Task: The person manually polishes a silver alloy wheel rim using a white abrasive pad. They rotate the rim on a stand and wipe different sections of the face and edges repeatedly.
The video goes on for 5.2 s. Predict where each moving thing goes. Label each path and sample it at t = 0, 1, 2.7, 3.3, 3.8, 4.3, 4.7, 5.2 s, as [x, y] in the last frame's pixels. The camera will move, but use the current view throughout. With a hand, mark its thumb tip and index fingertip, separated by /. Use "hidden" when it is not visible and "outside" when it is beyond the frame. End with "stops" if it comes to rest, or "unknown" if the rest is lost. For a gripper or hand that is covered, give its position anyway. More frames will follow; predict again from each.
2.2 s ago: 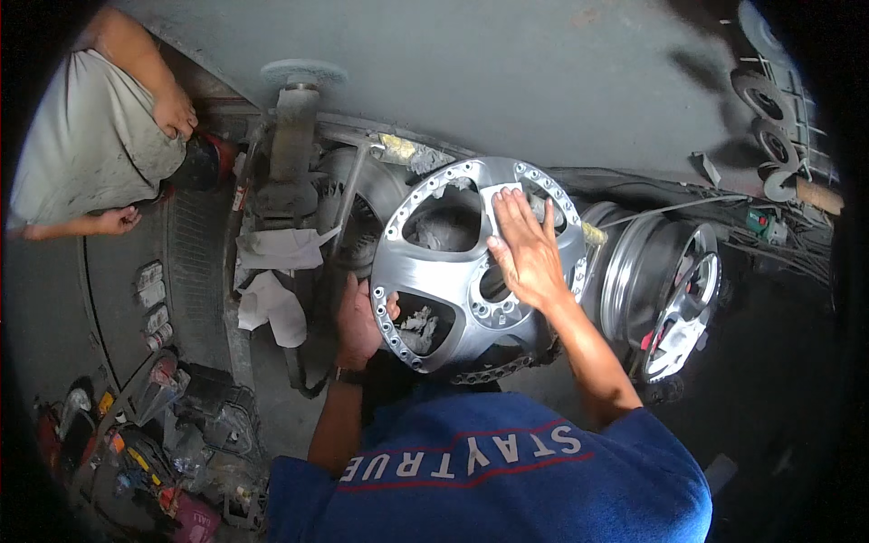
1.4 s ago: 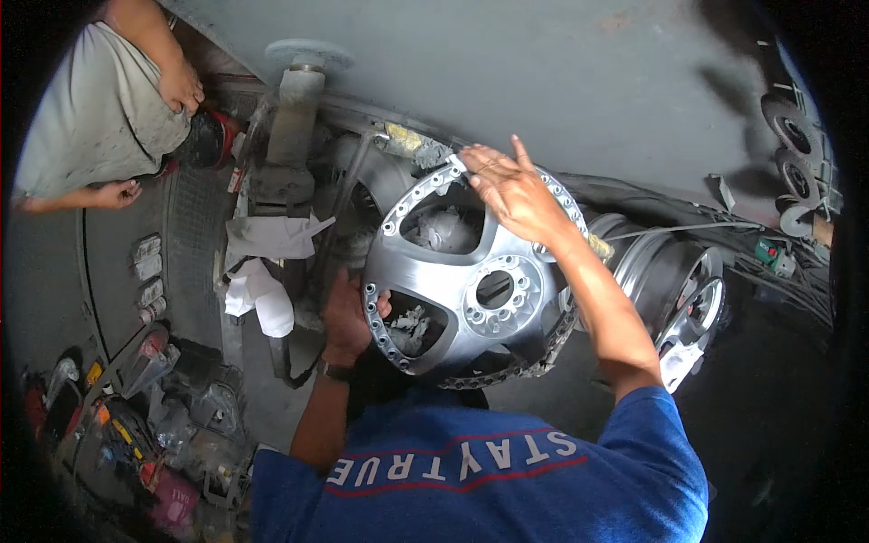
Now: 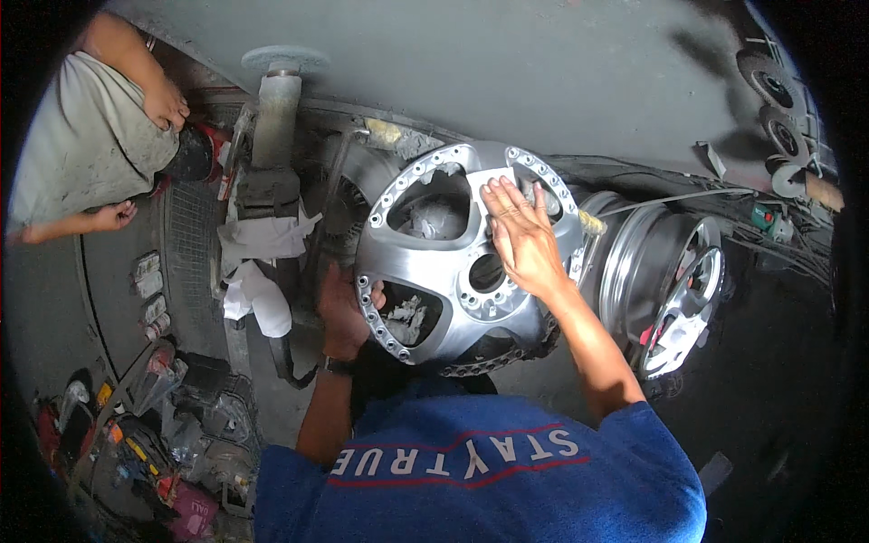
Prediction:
white abrasive pad: [490, 185] [491, 193] [491, 206] [498, 189] [474, 227] [488, 221] [486, 174] [493, 223]
left hand: [329, 266]/[367, 268] [325, 267]/[363, 266] [321, 256]/[362, 263] [324, 254]/[365, 262] [323, 259]/[361, 265] [336, 260]/[351, 257] [339, 263]/[353, 257] [344, 266]/[349, 250]
right hand: [497, 221]/[487, 192] [491, 235]/[487, 201] [476, 246]/[488, 212] [490, 235]/[497, 199] [476, 256]/[479, 223] [481, 240]/[482, 210] [484, 205]/[486, 174] [482, 251]/[488, 219]

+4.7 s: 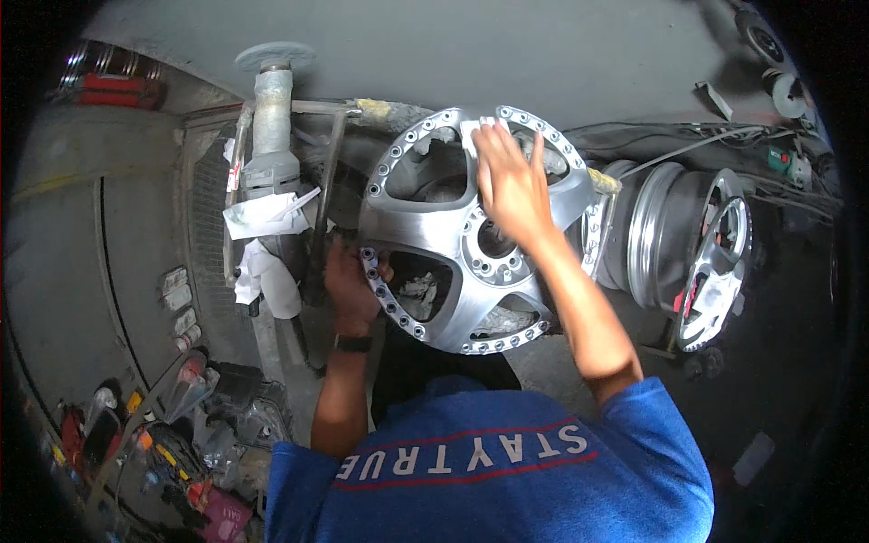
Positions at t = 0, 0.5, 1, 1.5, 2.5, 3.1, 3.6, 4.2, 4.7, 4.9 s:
white abrasive pad: [479, 134] [494, 181] [518, 183] [519, 184] [500, 190] [501, 173] [485, 165] [496, 174] [499, 187] [471, 109]
left hand: [346, 243]/[361, 237] [351, 245]/[357, 231] [325, 234]/[368, 242] [328, 232]/[371, 234] stops
right hand: [483, 165]/[479, 135] [487, 212]/[487, 178] [482, 214]/[493, 180] [492, 220]/[500, 182] [490, 216]/[486, 181] [489, 214]/[495, 174] [485, 197]/[485, 164] [491, 205]/[489, 170] [492, 215]/[487, 180] [477, 130]/[471, 107]

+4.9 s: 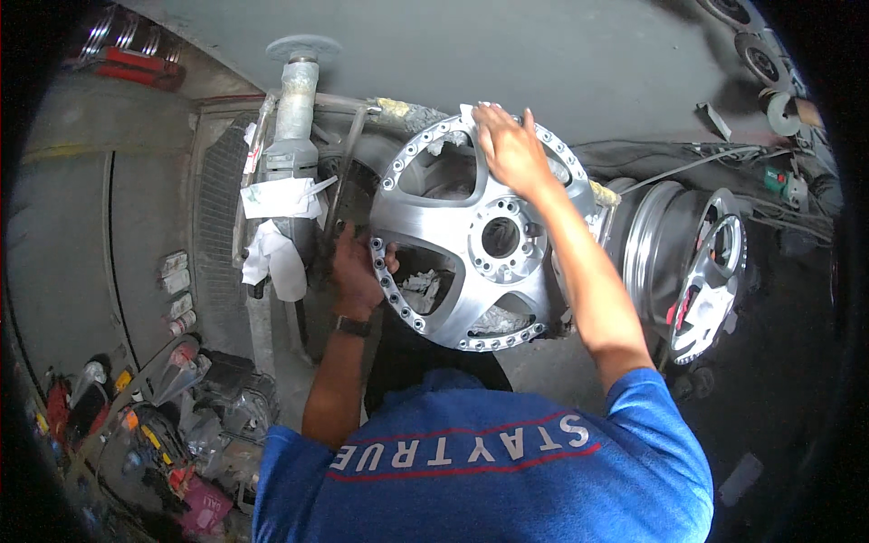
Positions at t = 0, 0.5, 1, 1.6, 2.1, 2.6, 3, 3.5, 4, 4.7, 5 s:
white abrasive pad: [478, 115] [486, 130] [489, 131] [475, 113] [496, 111] [463, 120] [464, 117] [486, 109] [491, 108] [489, 151] [475, 110]
left hand: [341, 226]/[377, 232] [343, 226]/[381, 236] [344, 224]/[383, 234] [365, 218]/[401, 225] [361, 216]/[397, 226] [361, 216]/[396, 225] [365, 213]/[400, 223] [360, 210]/[395, 221] [354, 209]/[392, 222] [344, 223]/[384, 230] [345, 222]/[383, 230]
right hand: [483, 135]/[479, 114] [492, 162]/[489, 134] [493, 160]/[489, 133] [487, 122]/[481, 111] [498, 122]/[495, 112] [475, 126]/[469, 116] [476, 127]/[467, 113] [487, 119]/[481, 112] [491, 133]/[490, 115] [493, 175]/[486, 147] [484, 133]/[478, 115]

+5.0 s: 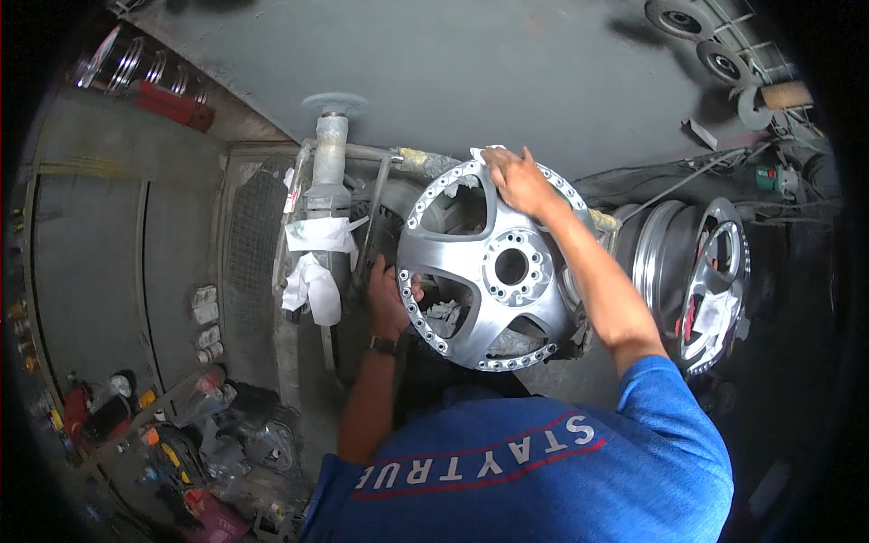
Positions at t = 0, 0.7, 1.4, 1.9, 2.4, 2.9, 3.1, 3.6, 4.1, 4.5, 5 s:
white abrasive pad: [486, 156] [498, 184] [500, 182] [524, 219] [510, 221] [478, 229] [479, 227] [496, 189] [491, 156] [504, 195] [513, 211]
right hand: [495, 176]/[489, 160] [501, 217]/[495, 191] [494, 217]/[494, 189] [510, 249]/[516, 220] [490, 254]/[499, 226] [478, 261]/[485, 233] [478, 252]/[484, 226] [489, 228]/[494, 202] [491, 176]/[490, 159] [502, 221]/[500, 195] [506, 230]/[505, 205]

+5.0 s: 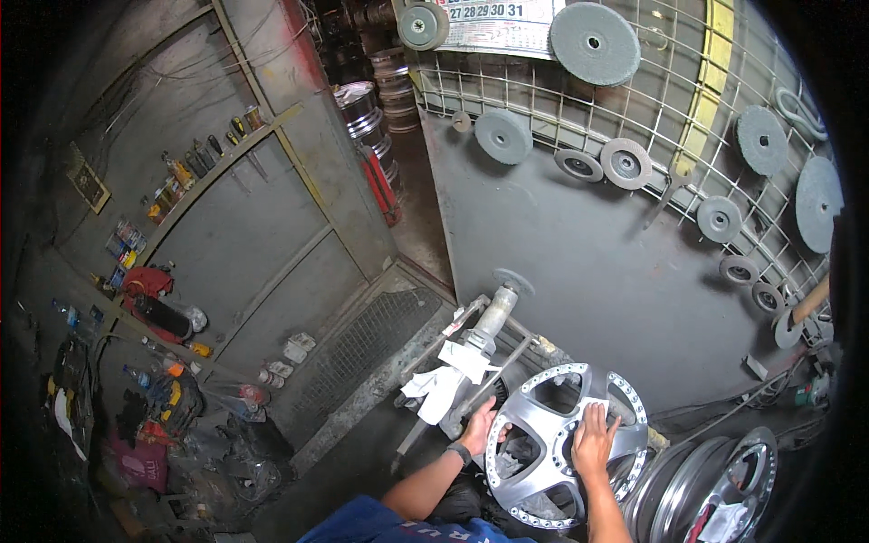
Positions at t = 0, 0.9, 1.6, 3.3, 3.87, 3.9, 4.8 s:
white abrasive pad: [595, 409] [607, 430] [595, 400] [587, 485] [524, 507] [523, 506] [542, 513]
silver five-spoke alloy wheel face: [568, 445] [550, 448] [553, 447] [571, 446] stops
left hand: [490, 396]/[508, 416] [477, 391]/[494, 414] [479, 389]/[495, 413] [577, 473]/[579, 463] [520, 483]/[517, 475] [518, 481]/[516, 475] [533, 506]/[538, 495]
right hand: [583, 421]/[591, 402] [580, 439]/[597, 422] [571, 422]/[587, 404] [622, 491]/[605, 471] [541, 526]/[544, 512] [543, 521]/[547, 511] [568, 516]/[562, 503]

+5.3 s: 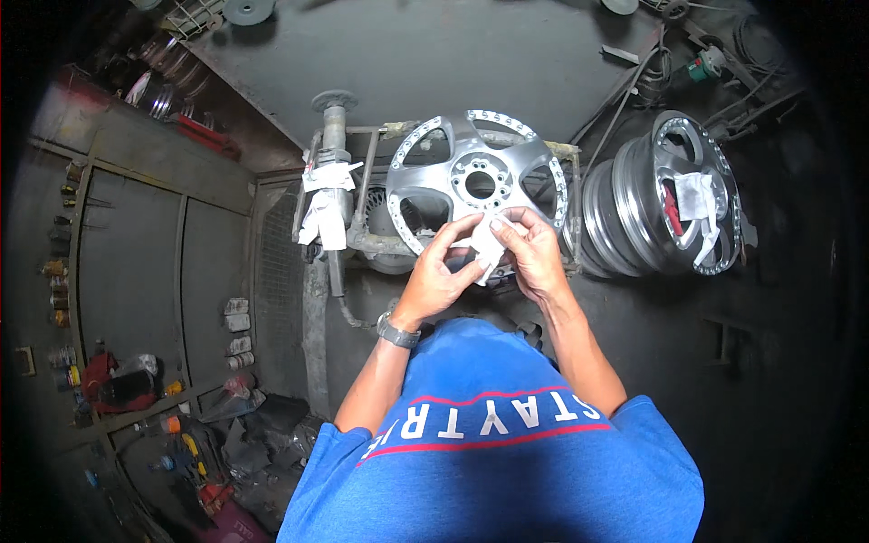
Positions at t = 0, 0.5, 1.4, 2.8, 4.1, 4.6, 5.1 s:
white abrasive pad: [486, 246] [398, 242] [388, 257] [430, 235] [452, 170] [476, 150] [452, 181]
left hand: [484, 259]/[476, 217] [372, 222]/[382, 224] [376, 265]/[377, 246] [412, 234]/[415, 227] [408, 288]/[413, 288] [411, 294]/[416, 294] [416, 294]/[419, 293]
right hand: [497, 224]/[495, 218] [432, 223]/[426, 211] [405, 266]/[410, 249] [427, 232]/[429, 228] [461, 190]/[453, 170] [474, 177]/[463, 156] [462, 208]/[448, 188]

